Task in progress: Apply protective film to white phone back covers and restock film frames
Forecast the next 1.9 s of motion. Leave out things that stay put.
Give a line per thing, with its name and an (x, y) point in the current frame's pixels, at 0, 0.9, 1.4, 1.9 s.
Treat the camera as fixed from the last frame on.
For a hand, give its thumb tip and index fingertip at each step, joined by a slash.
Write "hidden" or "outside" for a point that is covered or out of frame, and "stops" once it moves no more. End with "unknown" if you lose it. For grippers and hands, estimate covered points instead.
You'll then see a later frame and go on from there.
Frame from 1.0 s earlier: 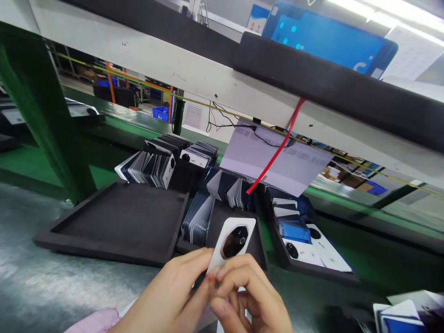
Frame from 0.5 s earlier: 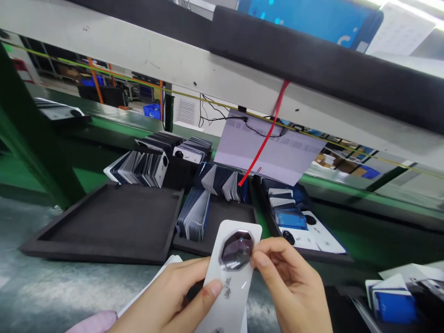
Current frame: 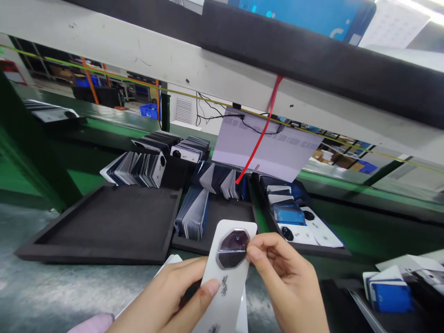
left hand: (224, 278)/(235, 301) (217, 284)/(236, 277) (161, 278)/(188, 261) (157, 268)/(178, 258)
right hand: (247, 242)/(247, 256) (244, 254)/(244, 266) (236, 283)/(245, 292) unknown

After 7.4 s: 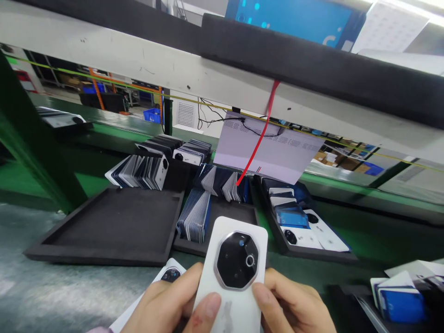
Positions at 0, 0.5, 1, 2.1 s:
white phone back cover: hidden hidden (227, 278) (235, 289)

